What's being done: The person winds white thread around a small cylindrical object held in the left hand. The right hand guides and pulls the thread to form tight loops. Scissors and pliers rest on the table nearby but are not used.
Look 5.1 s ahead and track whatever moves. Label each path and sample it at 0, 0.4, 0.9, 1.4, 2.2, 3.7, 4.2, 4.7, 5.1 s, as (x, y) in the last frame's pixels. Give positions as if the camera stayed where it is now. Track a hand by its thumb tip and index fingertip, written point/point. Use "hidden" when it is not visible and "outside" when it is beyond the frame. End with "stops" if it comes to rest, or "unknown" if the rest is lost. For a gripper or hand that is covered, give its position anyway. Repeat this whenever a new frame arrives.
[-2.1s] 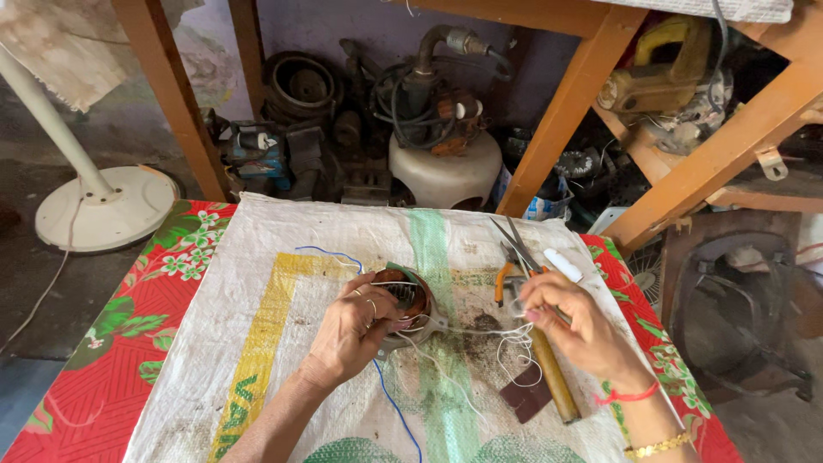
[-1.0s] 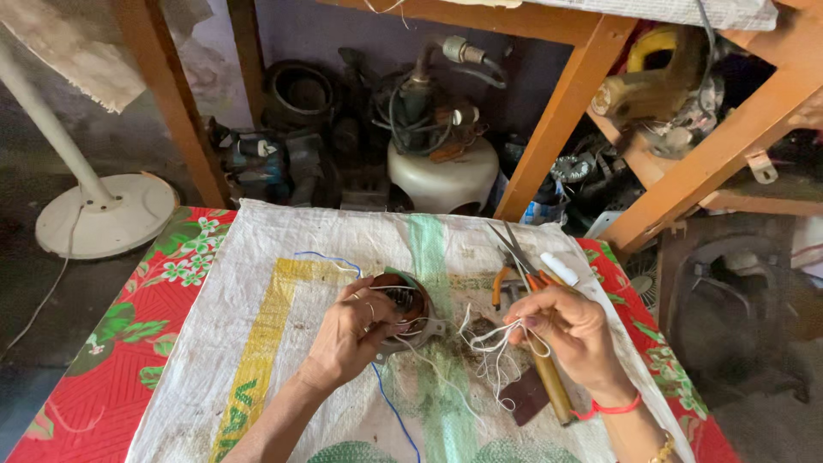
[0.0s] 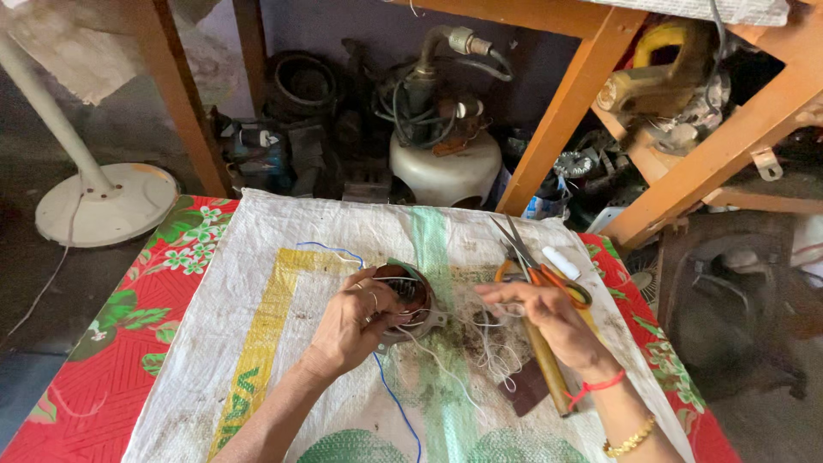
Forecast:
white thread: (495, 347) (489, 347) (486, 353) (600, 322) (497, 360) (485, 351) (495, 351) (498, 355) (502, 356)
right hand: (530, 303)/(496, 304) (503, 302)/(500, 291) (453, 299)/(458, 295) (686, 246)/(668, 237) (529, 371)/(516, 364) (501, 332)/(488, 323) (539, 363)/(527, 362) (518, 327)/(502, 318) (524, 309)/(520, 302)

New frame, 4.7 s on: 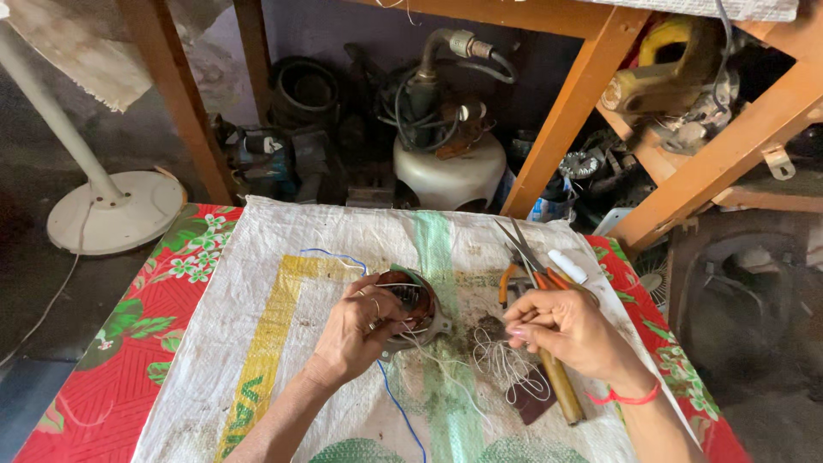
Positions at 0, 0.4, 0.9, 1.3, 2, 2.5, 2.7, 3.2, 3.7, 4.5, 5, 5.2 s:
white thread: (504, 361) (508, 363) (484, 351) (462, 343) (438, 348) (440, 355) (437, 348) (425, 351) (425, 351) (443, 354) stops
right hand: (525, 333)/(509, 323) (530, 315)/(527, 307) (474, 310)/(483, 318) (427, 283)/(436, 288) (451, 330)/(452, 324) (457, 333)/(450, 351) (449, 331)/(444, 348) (441, 341)/(436, 352) (436, 341)/(438, 357) (462, 348)/(467, 375) (460, 360)/(472, 384) (473, 357)/(486, 379)

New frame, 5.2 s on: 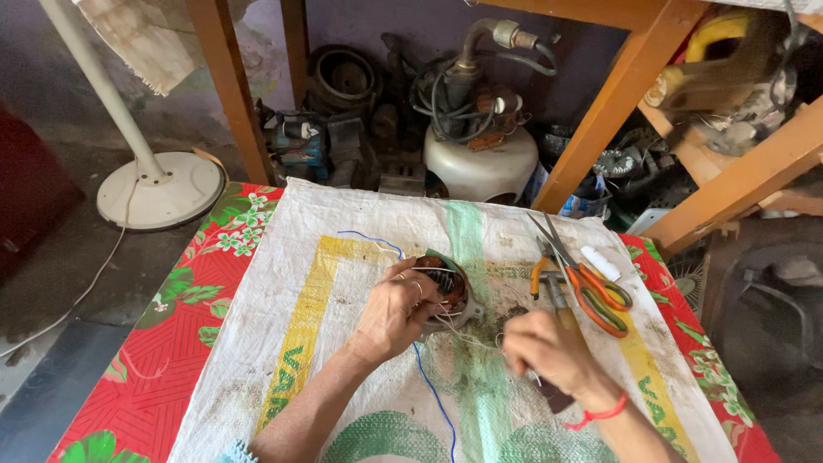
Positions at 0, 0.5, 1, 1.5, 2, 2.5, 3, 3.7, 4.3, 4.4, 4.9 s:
white thread: (481, 340) (459, 329) (458, 327) (605, 341) (582, 387) (475, 347) (474, 331) (463, 330) (458, 313) stops
right hand: (508, 340)/(521, 361) (471, 324)/(452, 324) (485, 322)/(488, 336) (750, 346)/(735, 352) (696, 340)/(687, 338) (474, 358)/(493, 373) (485, 331)/(496, 354) (470, 334)/(486, 348) (456, 331)/(462, 325) (454, 330)/(460, 320) (448, 318)/(441, 281)

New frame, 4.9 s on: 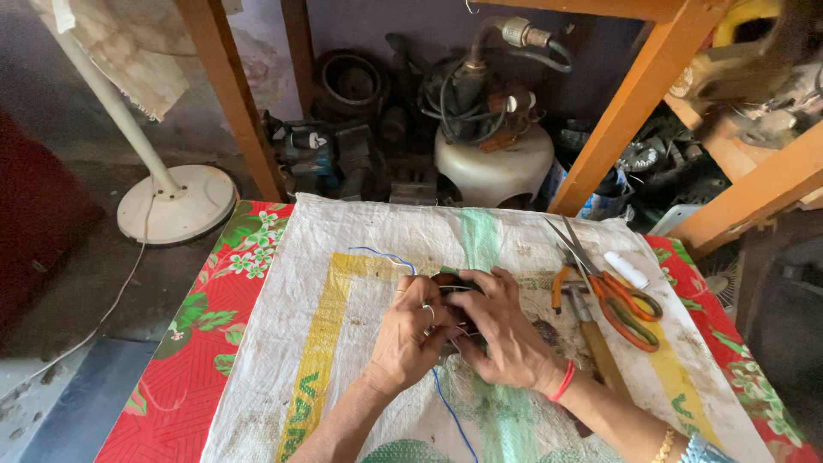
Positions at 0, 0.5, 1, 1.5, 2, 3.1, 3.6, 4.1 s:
white thread: (471, 337) (501, 367) (508, 371) (509, 368) (532, 355) (500, 359) (492, 354) (483, 351)
right hand: (463, 341)/(455, 304) (463, 340)/(452, 317) (468, 305)/(460, 302) (503, 240)/(503, 246) (799, 219)/(797, 231) (525, 300)/(529, 303) (517, 311)/(520, 314) (503, 323)/(511, 332)

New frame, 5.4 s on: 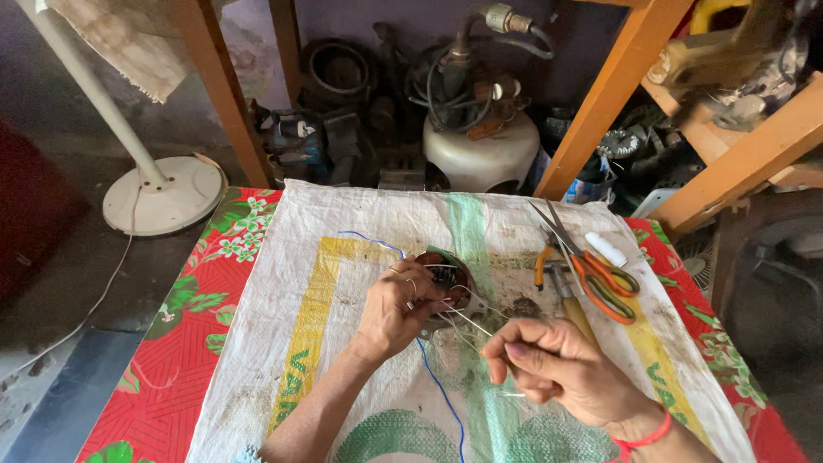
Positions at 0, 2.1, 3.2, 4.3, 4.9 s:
white thread: (481, 327) (553, 345) (590, 300) (473, 303) (469, 309)
right hand: (513, 353)/(493, 353) (725, 283)/(717, 277) (715, 289)/(723, 271) (469, 295)/(467, 297) (474, 314)/(474, 301)

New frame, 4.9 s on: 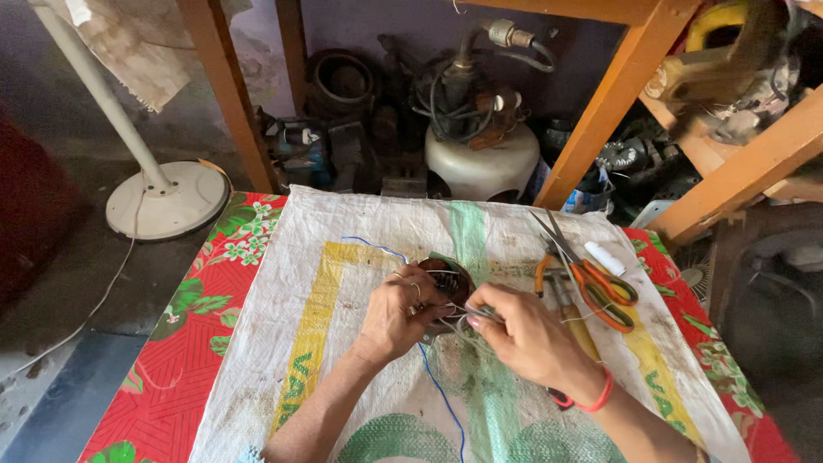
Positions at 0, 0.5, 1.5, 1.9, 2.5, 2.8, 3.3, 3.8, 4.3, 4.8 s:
left hand: (444, 315)/(442, 302) (445, 318)/(445, 304) (452, 326)/(450, 303) (458, 326)/(449, 298) (453, 332)/(453, 295) (444, 325)/(456, 293) (446, 322)/(457, 292) (452, 315)/(448, 305) (448, 316)/(450, 278) (445, 314)/(445, 300)
right hand: (478, 320)/(478, 309) (469, 307)/(472, 304) (477, 335)/(488, 335) (478, 337)/(479, 334) (479, 328)/(478, 317) (470, 323)/(468, 313) (470, 314)/(473, 310) (469, 310)/(472, 305) (477, 311)/(474, 301) (464, 311)/(475, 308)

